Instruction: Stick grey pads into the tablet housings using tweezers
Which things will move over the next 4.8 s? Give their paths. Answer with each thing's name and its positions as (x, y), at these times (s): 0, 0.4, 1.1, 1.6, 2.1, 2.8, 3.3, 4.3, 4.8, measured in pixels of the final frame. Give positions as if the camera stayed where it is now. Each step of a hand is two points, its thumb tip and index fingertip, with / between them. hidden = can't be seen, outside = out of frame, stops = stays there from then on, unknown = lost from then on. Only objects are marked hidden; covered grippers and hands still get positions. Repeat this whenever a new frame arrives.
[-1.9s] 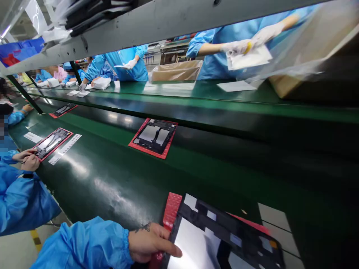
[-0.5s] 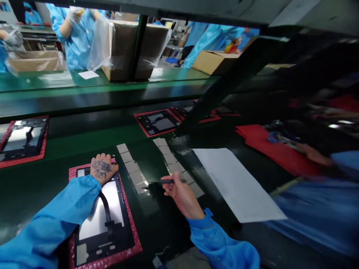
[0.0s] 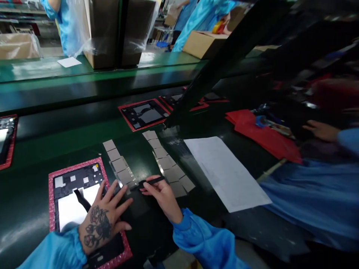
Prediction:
black tweezers: (149, 182) (146, 184) (132, 170) (107, 180) (107, 180) (116, 173) (152, 175) (150, 175) (130, 164)
small grey pad: (133, 185) (131, 187) (111, 177) (88, 189) (88, 190) (86, 188) stops
small grey pad: hidden hidden hidden hidden hidden hidden (129, 182) (130, 183) (110, 173)
left hand: (133, 228)/(133, 200) (133, 227)/(133, 199) (79, 178)/(80, 170) (78, 192)/(82, 182) (80, 192)/(83, 182) (81, 196)/(90, 189) (131, 212)/(130, 193) (134, 213)/(135, 188) (98, 200)/(103, 182)
right hand: (144, 183)/(145, 181) (141, 185)/(144, 185) (124, 169)/(130, 167) (98, 181)/(106, 179) (98, 180)/(106, 180) (107, 172)/(113, 172) (147, 176)/(152, 175) (145, 175)/(148, 174) (123, 164)/(130, 162)

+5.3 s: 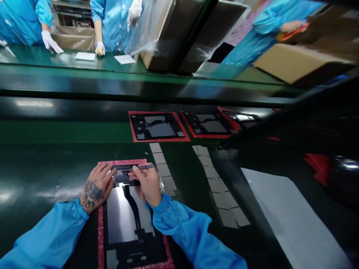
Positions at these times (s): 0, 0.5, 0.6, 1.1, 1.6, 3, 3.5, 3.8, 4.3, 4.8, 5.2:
tablet housing on red bubble wrap: (158, 126) (158, 126) (158, 126) (158, 126) (158, 126) hidden (130, 193) (131, 215) (136, 206) stops
black tweezers: (139, 168) (139, 168) (139, 168) (143, 167) (169, 221) hidden (205, 264) (203, 197) (200, 186) (194, 186) (209, 187)
left hand: (113, 177)/(117, 169) (113, 178)/(118, 170) (114, 178)/(118, 170) (116, 180)/(121, 175) (97, 197)/(92, 182) (115, 143)/(116, 145) (123, 192)/(120, 184) (120, 216)/(115, 209) (182, 217)/(177, 195) (176, 218)/(175, 195) (176, 219)/(174, 196)
right hand: (133, 165)/(139, 167) (134, 166)/(139, 168) (133, 166)/(139, 168) (139, 163)/(143, 165) (168, 215)/(167, 216) unknown

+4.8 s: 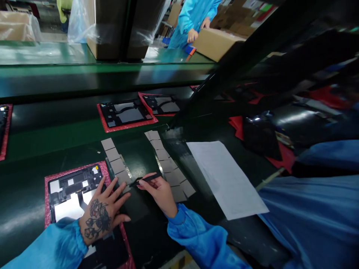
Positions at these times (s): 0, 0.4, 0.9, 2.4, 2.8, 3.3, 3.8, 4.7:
black tweezers: (145, 180) (155, 178) (107, 176) (144, 182) (141, 182) (120, 171) (93, 177) (93, 177)
small grey pad: (127, 188) (132, 184) (85, 189) (86, 184) (86, 184) (86, 184) hidden hidden
small grey pad: hidden hidden hidden (126, 188) (125, 188) (99, 179) (73, 187) (74, 187)
left hand: (132, 219)/(130, 194) (132, 220)/(131, 195) (86, 214)/(91, 205) (130, 223)/(129, 197) (130, 222)/(129, 196) (98, 217)/(102, 199) (67, 202)/(69, 189) (72, 200)/(76, 188)
right hand: (140, 182)/(143, 180) (148, 177)/(151, 176) (98, 176)/(107, 173) (140, 183)/(143, 180) (136, 183)/(140, 181) (112, 170)/(119, 170) (83, 177)/(92, 177) (84, 176)/(91, 177)

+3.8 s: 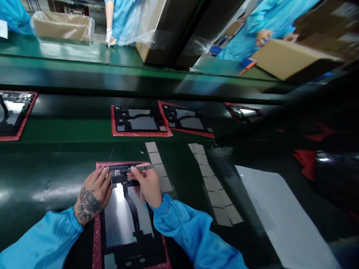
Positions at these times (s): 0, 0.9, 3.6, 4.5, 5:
tablet housing on red bubble wrap: (140, 121) (140, 121) (120, 166) hidden hidden
black tweezers: (139, 169) (138, 169) (157, 212) hidden hidden
left hand: (112, 185)/(113, 174) (116, 185)/(119, 175) (110, 163)/(109, 153) unknown
right hand: (132, 167)/(135, 168) (131, 166)/(134, 168) (135, 226)/(141, 219) unknown

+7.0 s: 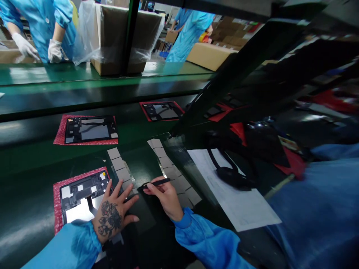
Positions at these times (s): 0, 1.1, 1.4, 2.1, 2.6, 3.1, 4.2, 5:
tablet housing on red bubble wrap: (90, 217) (90, 217) (90, 217) (90, 217) (90, 217) (90, 217) (90, 217) (82, 245)
black tweezers: (154, 183) (113, 183) (113, 183) (153, 178) (148, 184) (160, 188) (101, 183) (124, 228)
small grey pad: (135, 190) (95, 193) stops
small grey pad: hidden hidden hidden hidden (131, 189) (134, 188) (80, 193) (79, 195)
left hand: (139, 219)/(139, 197) (95, 213)/(99, 206) (95, 213)/(99, 205) (111, 212)/(113, 198) (136, 223)/(135, 196) (138, 225)/(137, 198) (77, 208)/(80, 196) (52, 252)/(54, 228)
right hand: (149, 183)/(153, 183) (104, 183)/(112, 183) (104, 183)/(112, 182) (145, 179)/(150, 177) (142, 185)/(146, 184) (150, 185)/(155, 184) (92, 183)/(100, 183) (116, 223)/(123, 226)

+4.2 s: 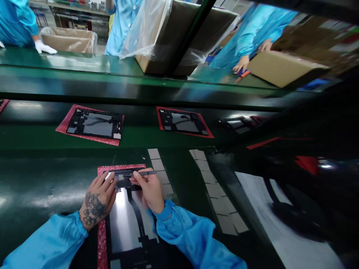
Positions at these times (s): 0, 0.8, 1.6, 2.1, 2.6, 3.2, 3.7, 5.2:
tablet housing on red bubble wrap: (130, 220) (129, 225) (69, 215) (62, 208) (65, 131) (60, 124) stops
tablet housing on red bubble wrap: (93, 125) (93, 125) (76, 134) (98, 130) (125, 126) (138, 203) hidden (129, 210)
black tweezers: (141, 173) (166, 223) hidden hidden hidden (170, 207) (203, 212) (194, 182)
small grey pad: (132, 179) (132, 179) (97, 172) (92, 170) hidden hidden hidden hidden
left hand: (115, 189)/(118, 180) (98, 220)/(93, 200) (73, 198)/(77, 191) (64, 194)/(69, 187) (57, 115)/(57, 118) (114, 212)/(119, 204) unknown
right hand: (134, 171)/(138, 173) (161, 216)/(161, 220) (89, 119)/(94, 119) unknown

